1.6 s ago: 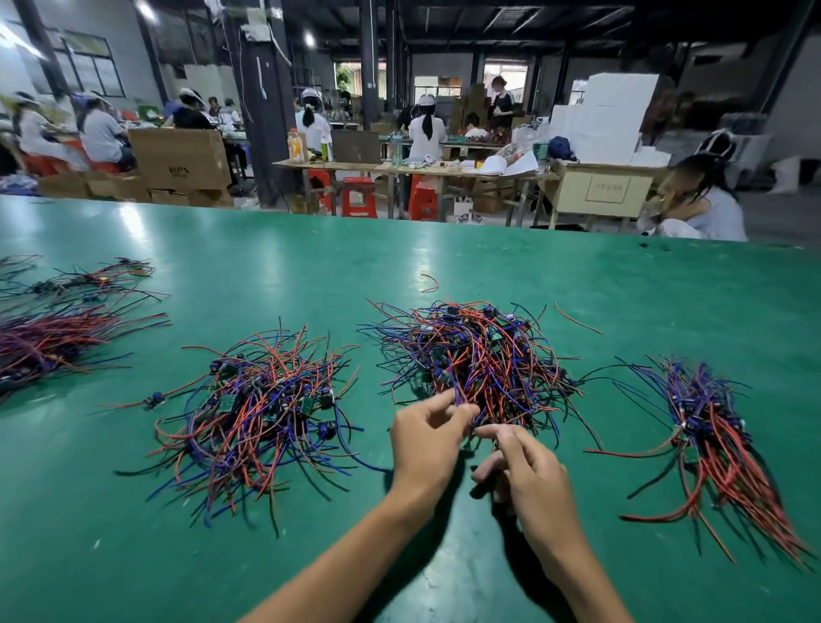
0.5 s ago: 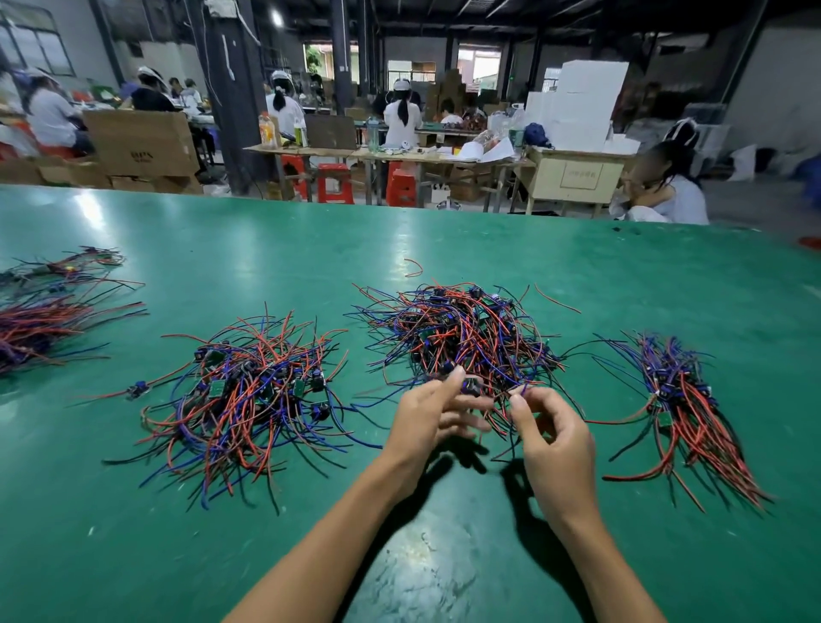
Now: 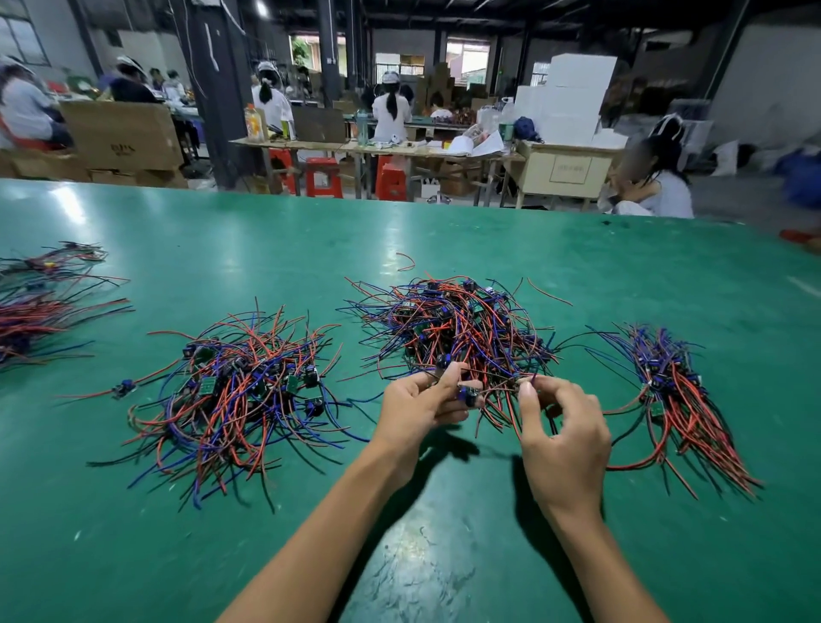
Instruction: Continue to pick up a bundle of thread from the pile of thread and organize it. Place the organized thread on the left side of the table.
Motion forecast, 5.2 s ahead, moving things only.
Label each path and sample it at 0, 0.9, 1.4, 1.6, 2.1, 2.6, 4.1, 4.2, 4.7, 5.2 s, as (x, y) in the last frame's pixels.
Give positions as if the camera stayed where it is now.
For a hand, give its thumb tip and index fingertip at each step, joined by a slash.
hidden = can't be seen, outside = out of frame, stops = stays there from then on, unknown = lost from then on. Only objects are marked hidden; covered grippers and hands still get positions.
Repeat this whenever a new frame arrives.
red and blue wire harness with small module: (467, 394) (440, 400) (463, 405) (472, 402) hidden hidden hidden hidden hidden hidden
red and blue wire harness with small module: (523, 383) (537, 378) (486, 394) (527, 381) (362, 260) hidden hidden hidden hidden hidden
left hand: (460, 364)/(470, 374) (443, 362)/(452, 364) (463, 376)/(469, 378) (465, 397)/(476, 387) (483, 400)/(472, 409) (443, 345)/(439, 360) (406, 357)/(412, 344) (438, 372)/(437, 356) (432, 378)/(435, 366) (407, 368)/(419, 356)
right hand: (528, 385)/(527, 385) (548, 388)/(546, 380) (497, 395)/(488, 390) (537, 377)/(518, 405) (359, 260)/(362, 255) (329, 276)/(324, 267) (502, 373)/(506, 377) (501, 370)/(507, 376) (510, 353)/(518, 341) (457, 314)/(474, 310)

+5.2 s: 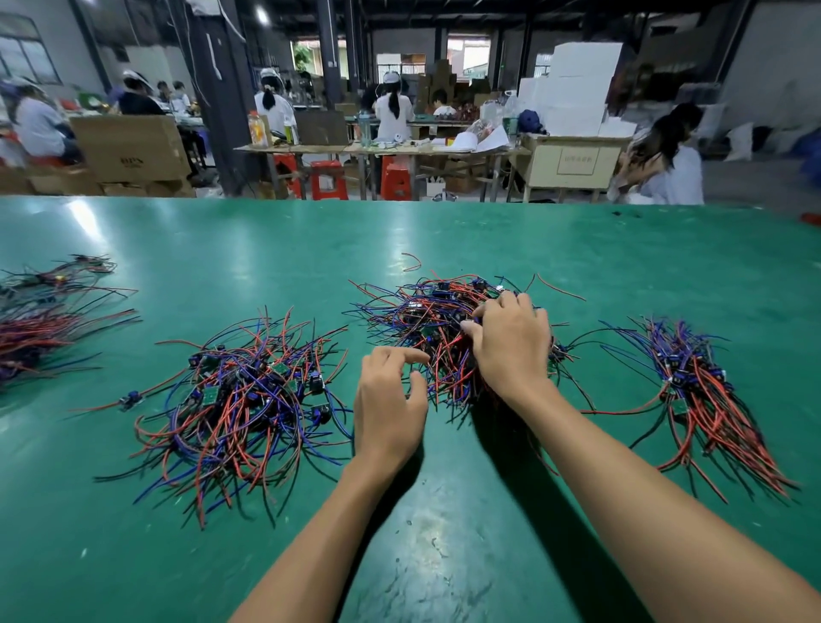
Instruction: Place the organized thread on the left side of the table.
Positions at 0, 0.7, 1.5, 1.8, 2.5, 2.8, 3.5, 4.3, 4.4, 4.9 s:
red and blue wire harness with small module: (475, 321) (476, 378) (274, 365) hidden hidden hidden hidden hidden hidden hidden
red and blue wire harness with small module: hidden hidden hidden hidden (499, 334) (449, 375) (435, 355) (348, 301) (290, 312) hidden
left hand: (415, 371)/(427, 359) (467, 368)/(477, 368) (281, 360)/(257, 349) (400, 345)/(406, 338) (426, 382)/(445, 377) (415, 360)/(430, 355) (431, 366)/(448, 365) (335, 312)/(333, 299) (280, 326)/(275, 313) (335, 350)/(328, 331)
right hand: (465, 314)/(483, 310) (486, 375)/(480, 359) (498, 382)/(503, 386) (473, 392)/(479, 408) (510, 312)/(502, 339) (457, 383)/(463, 404) (473, 368)/(457, 379) (473, 372)/(475, 360) (484, 375)/(489, 359) (511, 371)/(516, 355)

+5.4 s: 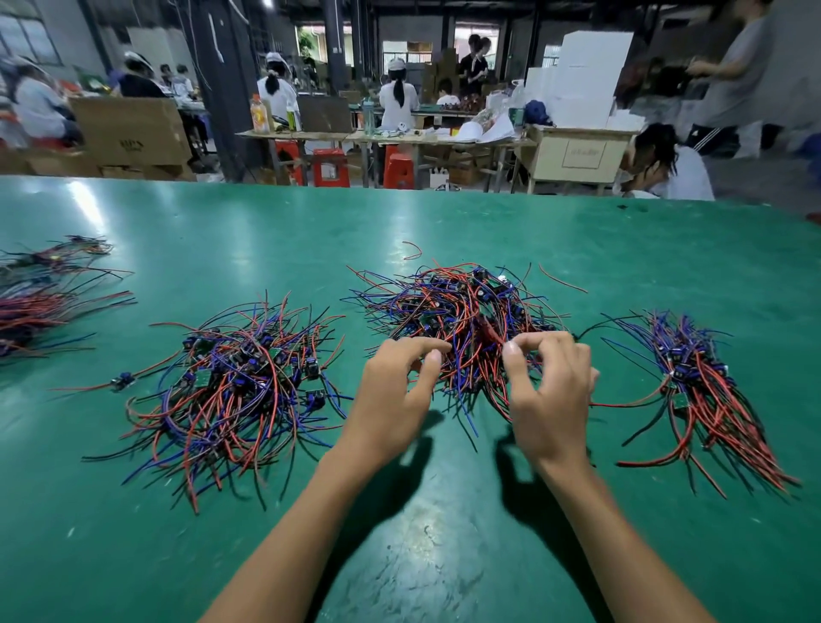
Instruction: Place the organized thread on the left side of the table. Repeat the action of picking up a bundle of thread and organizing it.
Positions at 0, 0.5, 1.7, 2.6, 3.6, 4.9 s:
red and blue wire harness with small module: (503, 344) (411, 336) (396, 351) (423, 362) (409, 332) hidden
left hand: (435, 353)/(450, 348) (410, 339)/(416, 342) (401, 333)/(417, 353) (430, 350)/(435, 343) (394, 339)/(400, 329) (457, 389)/(450, 349)
right hand: (512, 344)/(507, 351) (427, 399)/(422, 409) (398, 425)/(383, 411) (433, 385)/(430, 370) (431, 387)/(425, 380) (517, 330)/(520, 313)

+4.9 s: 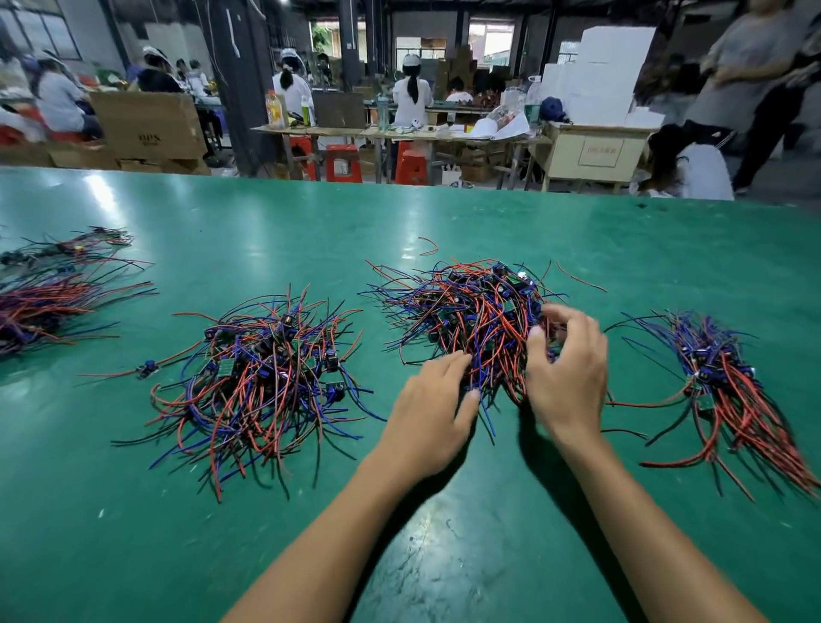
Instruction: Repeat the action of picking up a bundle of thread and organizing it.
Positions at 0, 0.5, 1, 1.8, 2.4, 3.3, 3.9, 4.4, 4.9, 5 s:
red and blue wire harness with small module: hidden (515, 287) (527, 305) (331, 287) hidden hidden hidden hidden hidden hidden
red and blue wire harness with small module: hidden hidden hidden hidden (485, 380) (361, 284) (276, 331) hidden hidden hidden
red and blue wire harness with small module: hidden hidden hidden hidden hidden hidden hidden (542, 382) (530, 381) (520, 380)
left hand: (477, 385)/(470, 344) (456, 364)/(461, 351) (446, 340)/(467, 338) (341, 296)/(335, 291) (426, 336)/(432, 335) (372, 297)/(374, 285) (328, 350)/(278, 338) (396, 338)/(392, 318) (490, 395)/(498, 394) (480, 372)/(496, 385)
right hand: (539, 327)/(543, 310) (521, 292)/(526, 292) (542, 299)/(530, 314) (488, 389)/(497, 389) (483, 387)/(488, 397) (478, 393)/(467, 408) (515, 382)/(541, 368) (545, 381)/(545, 385) (532, 378)/(526, 386) (522, 371)/(516, 379)

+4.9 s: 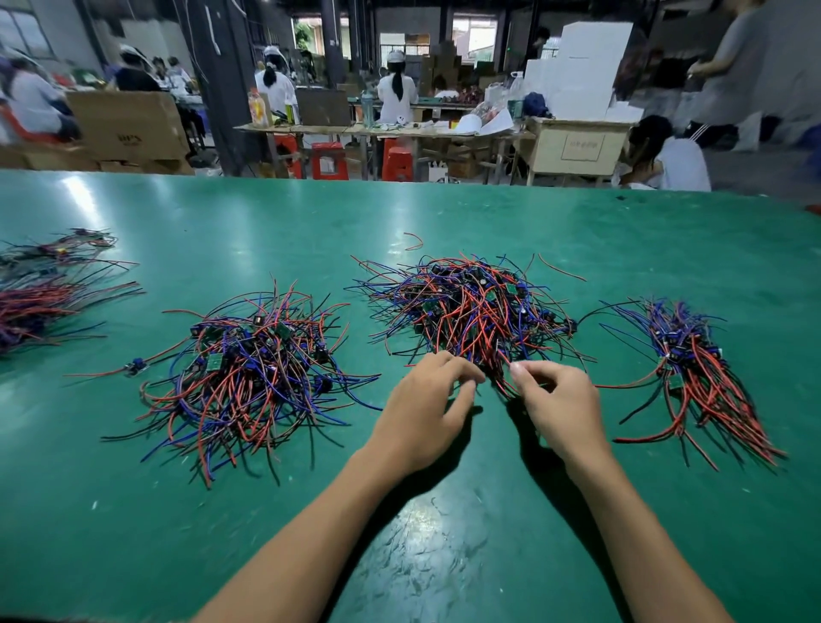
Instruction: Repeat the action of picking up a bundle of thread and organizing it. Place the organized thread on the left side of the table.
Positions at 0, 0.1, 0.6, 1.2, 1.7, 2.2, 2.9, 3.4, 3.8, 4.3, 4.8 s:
red and blue wire harness with small module: (511, 366) (501, 364) (456, 372) (469, 404) (457, 407) (468, 427) (448, 354) (472, 359) (514, 362) (479, 382) (459, 402)
left hand: (472, 379)/(480, 379) (462, 358)/(478, 370) (456, 360)/(476, 367) (470, 396)/(493, 401) (469, 388)/(483, 411) (478, 415)/(495, 440) (444, 341)/(459, 339) (463, 353)/(460, 355) (452, 347)/(458, 354) (485, 368)/(502, 385) (475, 384)/(487, 389)
right hand: (513, 363)/(507, 371) (502, 356)/(497, 363) (498, 345)/(488, 394) (480, 360)/(466, 362) (473, 372)/(450, 379) (527, 349)/(510, 341) (434, 402)/(452, 367) (486, 351)/(469, 373) (503, 341)/(496, 377) (486, 361)/(483, 377) (473, 371)/(458, 371)

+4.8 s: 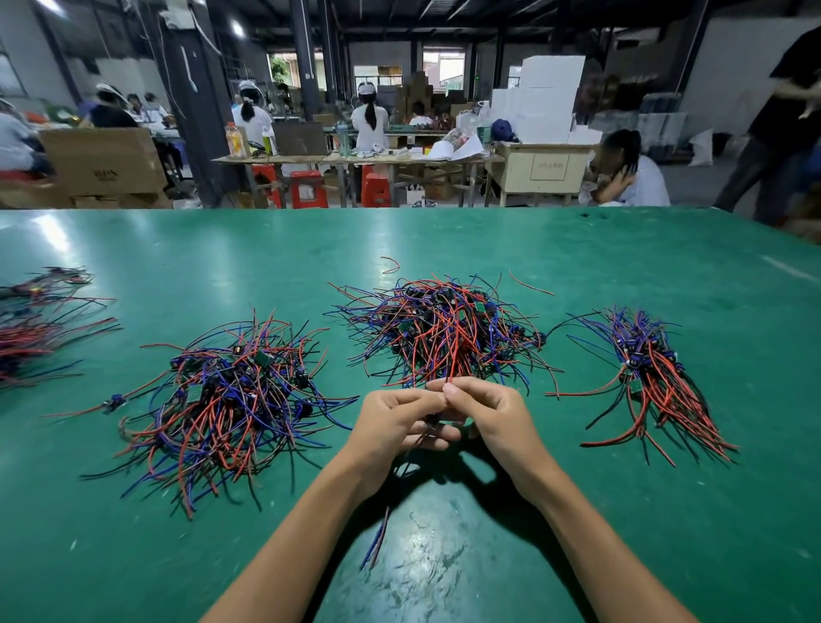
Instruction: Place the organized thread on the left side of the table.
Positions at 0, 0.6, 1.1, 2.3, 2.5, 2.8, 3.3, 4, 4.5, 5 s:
red and blue wire harness with small module: (432, 419) (442, 450) (452, 397) (475, 374) (496, 343) (637, 293) hidden hidden hidden hidden
red and blue wire harness with small module: (538, 339) (538, 339) (538, 339) (538, 339) (538, 339) (538, 339) (544, 336) (523, 300) (419, 378) (400, 375)
left hand: (447, 400)/(458, 405) (466, 432)/(458, 444) (437, 395)/(452, 400) (418, 378)/(414, 395) (403, 366)/(410, 378) (392, 374)/(407, 376) (412, 385)/(425, 388) (424, 382)/(436, 387) (414, 349)/(428, 353) (408, 349)/(422, 348)
right hand: (445, 388)/(430, 389) (510, 367)/(495, 361) (481, 364)/(467, 373) (519, 355)/(500, 358) (540, 338)/(525, 337) (675, 316)/(655, 295) (551, 345)/(544, 312) (507, 307)/(511, 297) (474, 372)/(472, 346) (590, 356)/(614, 372)

